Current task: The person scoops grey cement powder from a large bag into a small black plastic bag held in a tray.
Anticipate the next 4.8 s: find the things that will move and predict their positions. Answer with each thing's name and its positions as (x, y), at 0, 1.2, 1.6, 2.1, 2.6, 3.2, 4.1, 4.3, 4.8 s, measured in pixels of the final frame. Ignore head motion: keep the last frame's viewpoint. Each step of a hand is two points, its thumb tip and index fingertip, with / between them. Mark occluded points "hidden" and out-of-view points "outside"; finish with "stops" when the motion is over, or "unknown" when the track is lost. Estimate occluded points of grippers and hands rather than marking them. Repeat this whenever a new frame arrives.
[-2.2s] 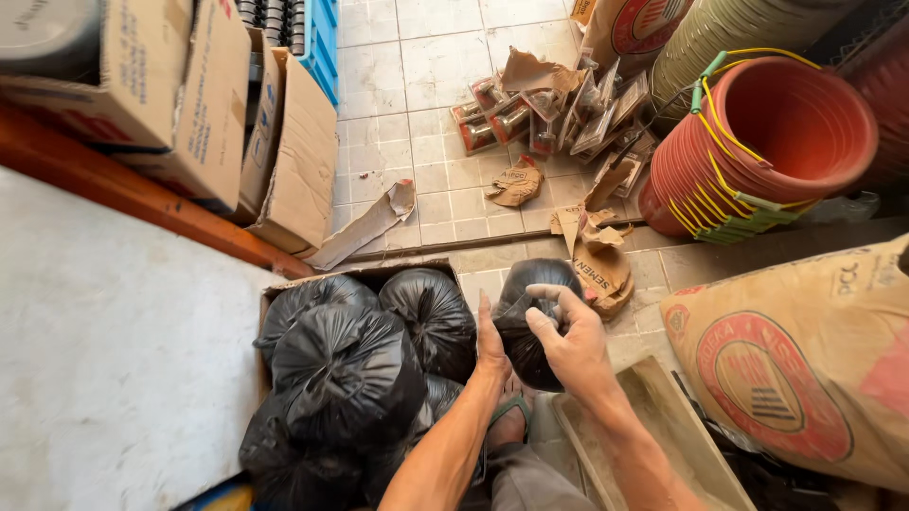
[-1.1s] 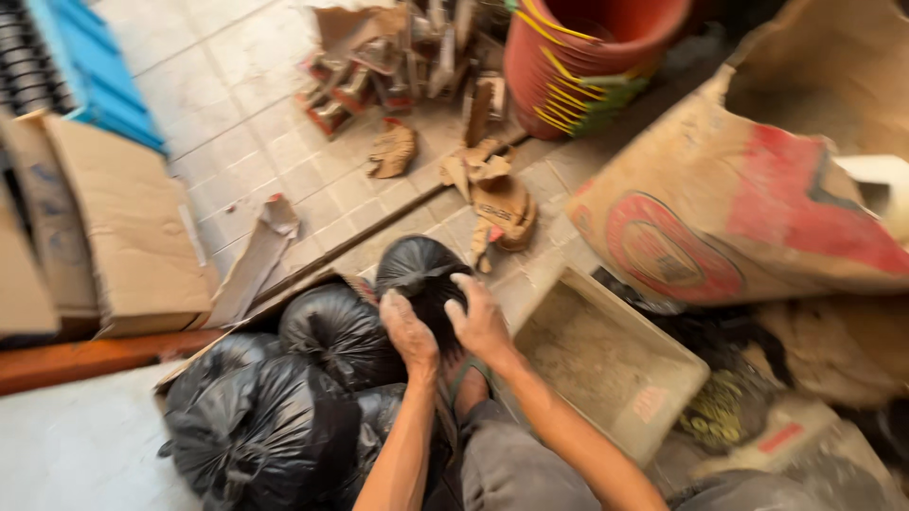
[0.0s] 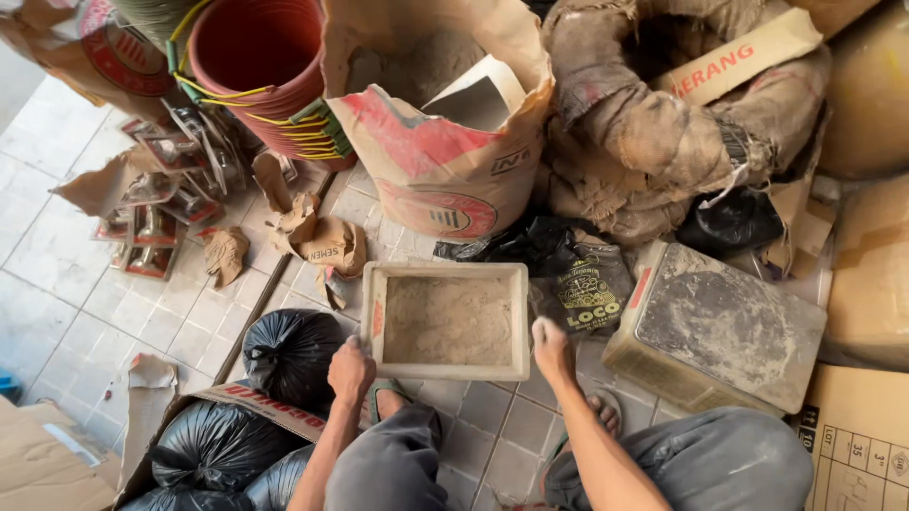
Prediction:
open black plastic bag: (540, 248) (508, 310) (466, 362) (502, 356) (501, 358) (490, 343) (384, 252) (334, 206) (369, 223)
white plastic scoop: (476, 97) (476, 97) (476, 97) (476, 97) (476, 97) (476, 97) (467, 98) (442, 101) (400, 52)
left hand: (367, 352)/(359, 338) (485, 282)/(475, 310) (461, 343)/(444, 357) (477, 405)/(462, 434) (406, 398)/(402, 400) (404, 396)/(407, 370) (448, 162)/(441, 155) (435, 184)/(429, 177) (418, 223)/(416, 222)
right hand: (535, 325)/(534, 320) (638, 305)/(533, 297) (489, 386)/(497, 389) (486, 402)/(485, 411) (529, 368)/(553, 374) (523, 365)/(544, 365) (497, 106)/(505, 97) (474, 105)/(485, 87) (427, 62)/(426, 31)

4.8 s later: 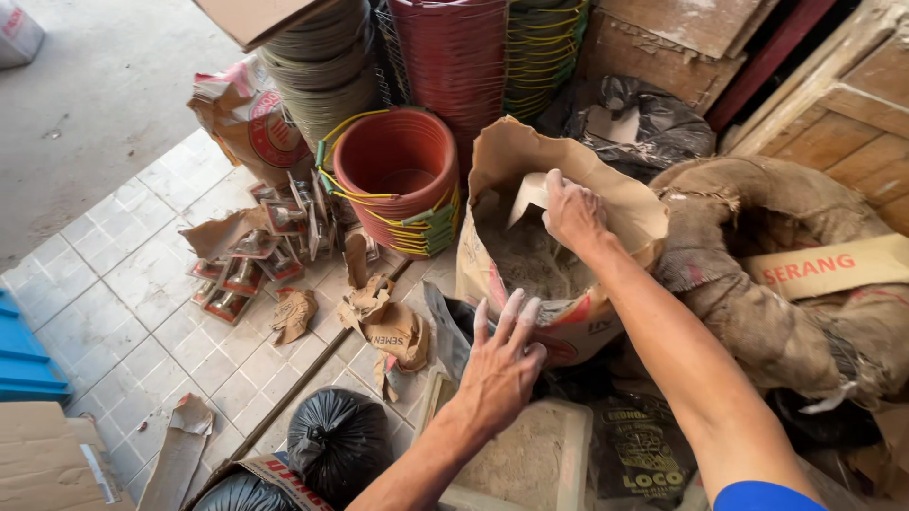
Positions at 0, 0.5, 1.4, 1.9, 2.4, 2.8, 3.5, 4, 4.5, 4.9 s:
open black plastic bag: (466, 335) (519, 421) (543, 390) (525, 398) (510, 402) (503, 413) (545, 467) (507, 434) (527, 454) (522, 460)
white plastic scoop: (534, 202) (541, 238) (554, 259) (556, 246) (589, 226) (625, 330) (561, 462) (495, 437) (565, 448) (577, 434)
left hand: (532, 363)/(529, 360) (518, 361)/(504, 358) (553, 368)/(542, 352) (511, 366)/(498, 359) (517, 370)/(501, 368) (504, 396)/(495, 404) (543, 447)/(534, 446) (473, 422)/(471, 425) (498, 433)/(498, 445) (486, 419)/(466, 422)
right hand: (551, 211)/(558, 189) (569, 240)/(553, 219) (574, 268)/(578, 267) (606, 255)/(605, 244) (644, 243)/(643, 230) (684, 361)/(674, 339) (574, 480)/(586, 472) (469, 451)/(485, 435) (555, 467)/(575, 447) (588, 450)/(625, 422)

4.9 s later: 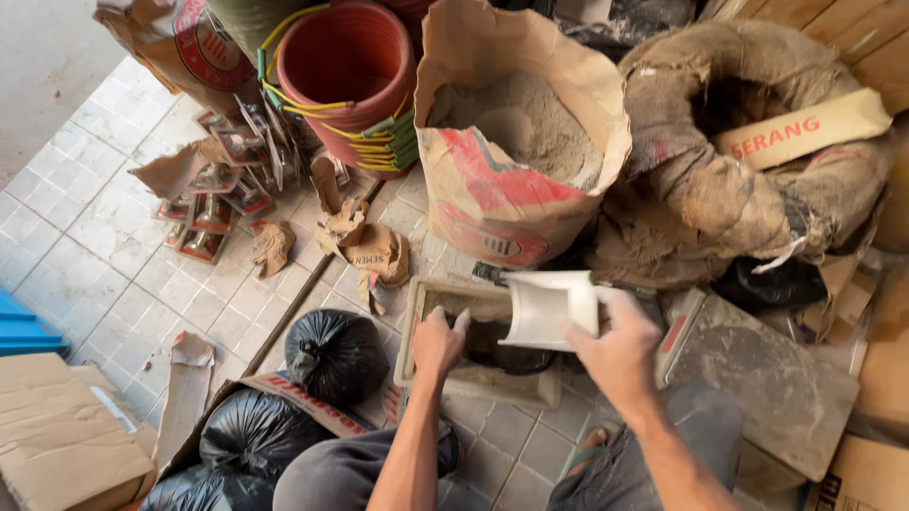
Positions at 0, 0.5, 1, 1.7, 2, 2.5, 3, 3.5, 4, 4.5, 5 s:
white plastic scoop: (548, 309) (531, 76) (523, 127) (524, 127) (524, 127) (524, 127) (524, 127) (524, 127) (524, 127) (513, 131) (550, 123)
left hand: (468, 314)/(450, 320) (491, 99)/(412, 156) (474, 208)/(463, 208) (541, 221)/(556, 206) (548, 198)/(550, 205) (568, 199)/(559, 206) (526, 177)/(539, 200) (538, 226)/(529, 241) (521, 210)/(517, 222) (547, 265)/(526, 244) (522, 213)/(510, 220)
right hand: (559, 323)/(592, 294) (532, 102)/(555, 59) (510, 158)/(529, 120) (559, 205)/(573, 203) (549, 199)/(555, 197) (563, 198)/(585, 205) (555, 210)/(556, 209) (617, 236)/(618, 235) (570, 252)/(563, 239) (520, 124)/(541, 78) (566, 142)/(588, 112)

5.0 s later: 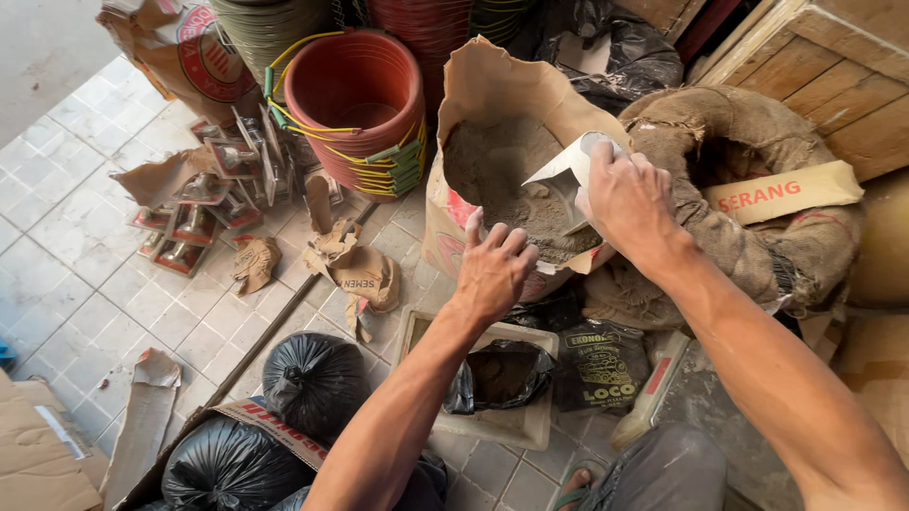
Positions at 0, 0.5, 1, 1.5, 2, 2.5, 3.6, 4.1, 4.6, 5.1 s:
white plastic scoop: (571, 173) (557, 207) (568, 185) (550, 211) (537, 216) (530, 226) (513, 197) (570, 194) (587, 385) (503, 370)
left hand: (535, 256)/(523, 262) (527, 261)/(517, 270) (530, 248)/(522, 260) (512, 282)/(502, 287) (511, 281)/(441, 221) (506, 284)/(480, 231) (493, 314)/(479, 286) (467, 372)/(472, 350) (449, 367)/(464, 352) (459, 370)/(475, 359)
right hand: (582, 192)/(606, 166) (566, 219)/(585, 189) (575, 195)/(581, 177) (550, 226)/(571, 211) (529, 217)/(554, 217) (549, 214)/(562, 216) (546, 207)/(549, 209) (615, 215)/(619, 216) (629, 402)/(632, 390) (492, 381)/(502, 365)

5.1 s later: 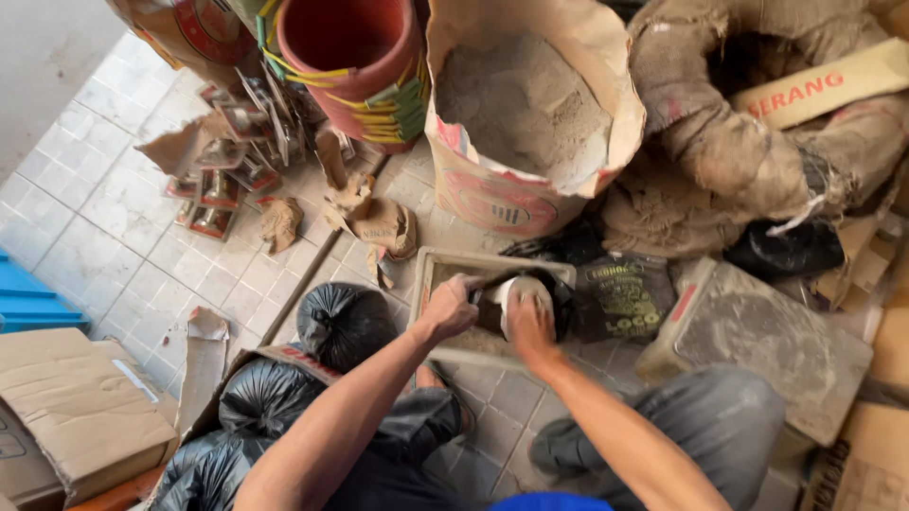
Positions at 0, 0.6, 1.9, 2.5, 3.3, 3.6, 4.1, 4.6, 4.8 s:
open black plastic bag: (523, 302) (509, 303) (499, 297) stops
white plastic scoop: (517, 301) (589, 209) (555, 115) (529, 139) (534, 147) (535, 143) (510, 143) (511, 151) (509, 155)
left hand: (472, 303)/(488, 292) (465, 300)/(468, 295) (514, 243)/(498, 229) (513, 241)/(493, 229) (499, 217)/(463, 179) (494, 214)/(457, 171) (489, 201)/(453, 158) (482, 214)/(446, 175) (472, 239)/(447, 202)
right hand: (507, 313)/(517, 298) (597, 252)/(644, 253) (564, 116)/(578, 74) (522, 148)/(559, 126) (535, 144)/(549, 150) (540, 139)/(549, 146) (504, 125)/(511, 136) (508, 141)/(513, 150) (511, 144)/(517, 154)

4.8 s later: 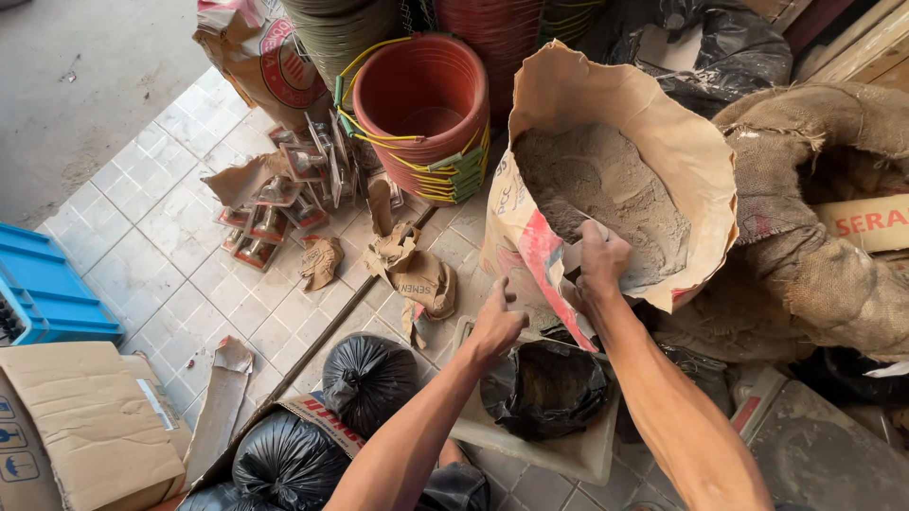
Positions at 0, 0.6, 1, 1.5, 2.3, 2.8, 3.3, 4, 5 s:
open black plastic bag: (545, 389) (553, 395) (548, 397) (538, 399) (539, 401) (556, 404) (547, 402) (544, 402) (557, 402)
white plastic scoop: (575, 238) (608, 206) (683, 321) (587, 409) (594, 404) (699, 204) (574, 194) (569, 215) (674, 255)
left hand: (529, 323)/(504, 277) (512, 373)/(500, 376) (522, 373)/(519, 366) (525, 377)/(523, 372) (516, 391)/(507, 387) (527, 375)/(519, 379) stops
right hand: (580, 229)/(583, 237) (658, 223)/(654, 236) (767, 358)/(767, 363) (600, 419)/(621, 406) (615, 409)/(635, 374) (727, 204)/(749, 198) (562, 190)/(584, 192) (562, 203)/(566, 208) (755, 288)/(757, 284)

